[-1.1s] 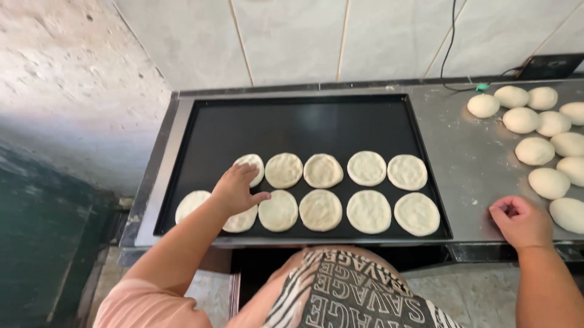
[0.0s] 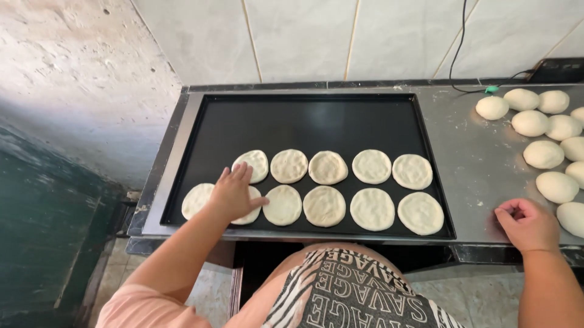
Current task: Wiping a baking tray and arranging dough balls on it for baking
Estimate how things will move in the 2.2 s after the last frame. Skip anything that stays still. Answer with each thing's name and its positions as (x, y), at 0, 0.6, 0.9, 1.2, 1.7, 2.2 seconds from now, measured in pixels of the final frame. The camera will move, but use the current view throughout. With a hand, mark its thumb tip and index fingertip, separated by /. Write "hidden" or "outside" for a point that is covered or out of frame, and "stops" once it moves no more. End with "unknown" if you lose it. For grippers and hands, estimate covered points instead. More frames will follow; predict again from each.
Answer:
left hand: (268, 201)/(249, 166) (268, 166)/(254, 157) (275, 168)/(263, 157) (252, 141)/(260, 139) (272, 184)/(260, 164) (266, 176)/(246, 153)

